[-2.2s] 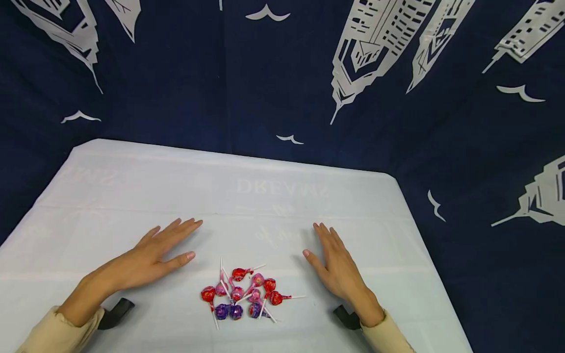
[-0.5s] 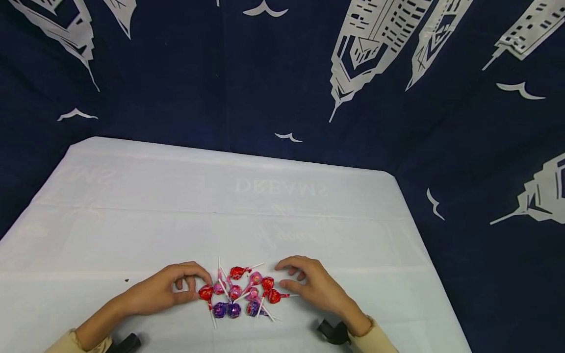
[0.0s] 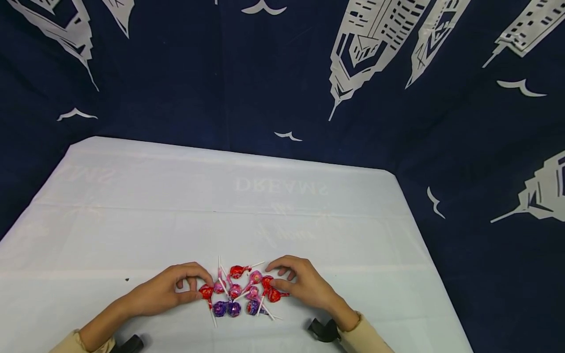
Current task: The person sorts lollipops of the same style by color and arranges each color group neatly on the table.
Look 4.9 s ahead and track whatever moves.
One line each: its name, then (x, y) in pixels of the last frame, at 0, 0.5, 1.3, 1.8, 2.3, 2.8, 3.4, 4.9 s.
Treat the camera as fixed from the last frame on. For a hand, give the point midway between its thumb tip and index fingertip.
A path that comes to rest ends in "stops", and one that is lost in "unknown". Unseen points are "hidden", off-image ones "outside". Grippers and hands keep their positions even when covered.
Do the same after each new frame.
red lollipop: (207, 293) (207, 292) (207, 292) (208, 272) (216, 235) (219, 201) (223, 180) (226, 175)
left hand: (214, 291) (217, 292) (217, 293) (218, 271) (225, 234) (227, 200) (229, 178) (231, 170)

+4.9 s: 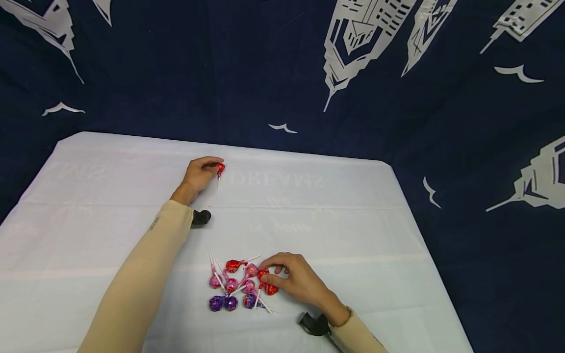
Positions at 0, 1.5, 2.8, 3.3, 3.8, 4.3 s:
left hand: (225, 164) (215, 189) (243, 268) stops

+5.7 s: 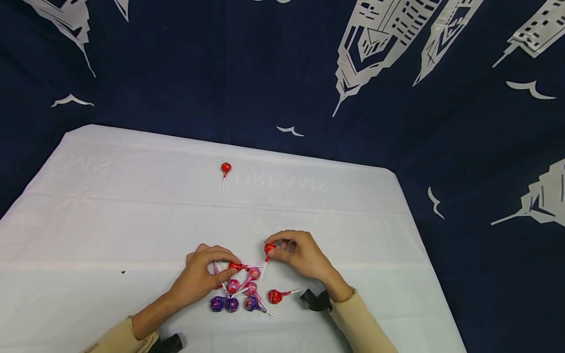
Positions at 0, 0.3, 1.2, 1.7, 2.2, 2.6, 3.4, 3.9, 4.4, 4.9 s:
red lollipop: (269, 249) (265, 236) (255, 189) (246, 175) (244, 170) stops
right hand: (273, 251) (269, 237) (258, 188) (250, 172) (248, 167) (246, 168) (245, 167) (250, 164) (271, 178) (284, 242)

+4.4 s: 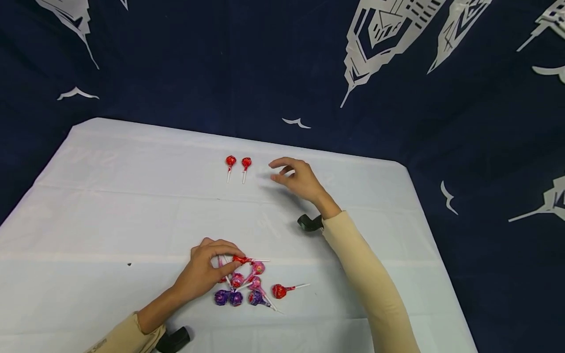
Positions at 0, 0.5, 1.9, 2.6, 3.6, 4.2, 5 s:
red lollipop: (240, 259) (241, 258) (240, 254) (240, 247) (235, 227) (215, 186) (213, 164)
left hand: (248, 262) (248, 261) (249, 256) (248, 246) (242, 226) (222, 186) (219, 163)
right hand: (277, 173) (289, 238) (286, 299) stops

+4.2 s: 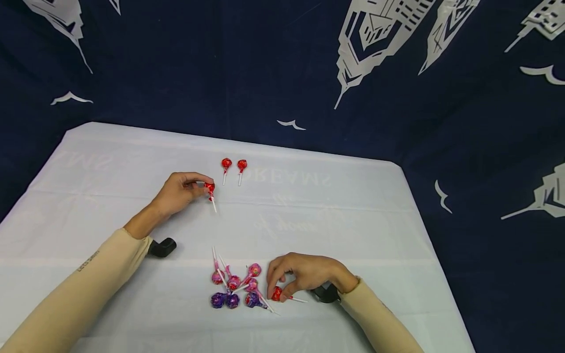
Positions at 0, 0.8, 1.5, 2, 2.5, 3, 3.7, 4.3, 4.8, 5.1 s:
red lollipop: (210, 188) (207, 166) (212, 164) stops
left hand: (218, 188) (214, 165) (217, 162) (218, 161) (217, 161) (216, 154) (245, 203) (239, 260) (225, 291) (222, 304)

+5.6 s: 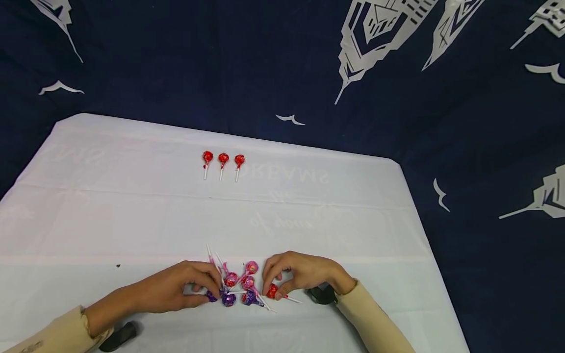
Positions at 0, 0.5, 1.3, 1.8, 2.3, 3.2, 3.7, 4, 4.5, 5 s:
red lollipop: (273, 291) (270, 290) (267, 222) (260, 179) (256, 165) stops
right hand: (275, 298) (274, 295) (270, 221) (263, 177) (258, 163) stops

